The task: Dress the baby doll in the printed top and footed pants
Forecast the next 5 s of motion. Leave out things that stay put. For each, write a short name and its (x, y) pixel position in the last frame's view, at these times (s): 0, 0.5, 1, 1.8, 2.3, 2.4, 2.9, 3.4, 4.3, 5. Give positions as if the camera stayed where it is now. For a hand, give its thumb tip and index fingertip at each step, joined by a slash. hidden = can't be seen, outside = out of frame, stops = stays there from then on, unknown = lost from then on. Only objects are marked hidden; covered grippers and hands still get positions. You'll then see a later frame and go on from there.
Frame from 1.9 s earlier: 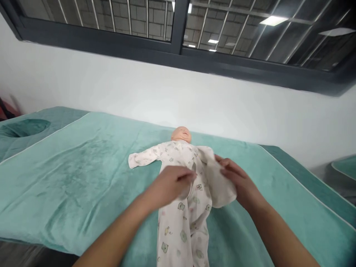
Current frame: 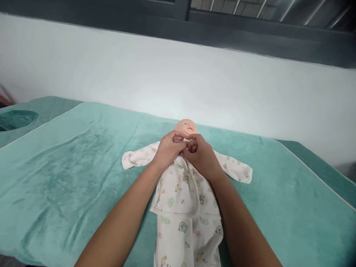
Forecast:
left hand: (188, 144)/(186, 139) (184, 140)/(181, 136) (191, 155)/(188, 156) (193, 151)/(192, 151) (195, 154)/(192, 152) (192, 152)/(191, 151) (191, 149)/(189, 145) (189, 163)/(190, 164) (197, 166)/(192, 170) (196, 169)/(194, 171)
right hand: (183, 150)/(187, 141) (186, 152)/(193, 157) (195, 153)/(195, 156) (201, 150)/(198, 152) (192, 154)/(196, 152) (191, 155)/(195, 151) (191, 155)/(194, 153) (192, 167)/(204, 174) (203, 163)/(208, 169) (198, 165)/(204, 174)

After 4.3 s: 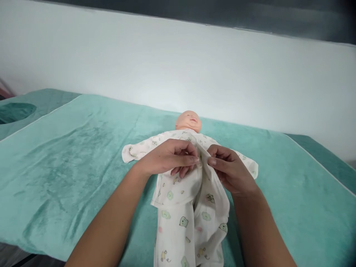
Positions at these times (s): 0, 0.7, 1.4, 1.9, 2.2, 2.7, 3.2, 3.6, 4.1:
left hand: (201, 161)/(195, 165) (200, 164)/(198, 165) (201, 161)/(195, 160) (200, 165)/(195, 160) (195, 163)/(193, 158) (195, 158)/(192, 157) (192, 159)/(192, 156) (194, 160)/(192, 154) (182, 188)/(183, 186)
right hand: (207, 158)/(213, 164) (202, 159)/(208, 169) (202, 161)/(201, 164) (193, 168)/(201, 164) (196, 167)/(201, 161) (193, 165)/(198, 161) (194, 163)/(199, 160) (195, 166)/(197, 162) (206, 192)/(211, 191)

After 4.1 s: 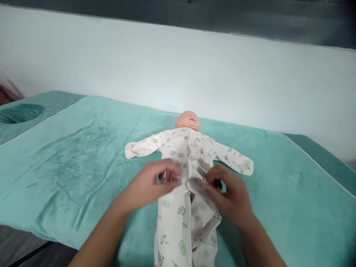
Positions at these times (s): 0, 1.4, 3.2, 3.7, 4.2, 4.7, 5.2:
printed baby top: (188, 157) (188, 157) (188, 157) (188, 157) (188, 157) (186, 169) (187, 169)
bundle of white baby clothes: hidden hidden hidden (275, 219) (306, 219) stops
left hand: (180, 179)/(181, 177) outside unknown
right hand: (202, 182)/(207, 182) outside (241, 176)/(239, 170) unknown

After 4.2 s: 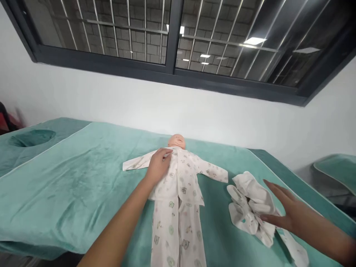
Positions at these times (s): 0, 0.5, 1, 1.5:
left hand: (170, 154)/(174, 152) (171, 150)/(177, 148) (173, 155)/(179, 154) (174, 157)/(179, 158)
right hand: (253, 203)/(256, 184) (175, 150)/(179, 155) (181, 150)/(184, 157) (181, 160)/(185, 165)

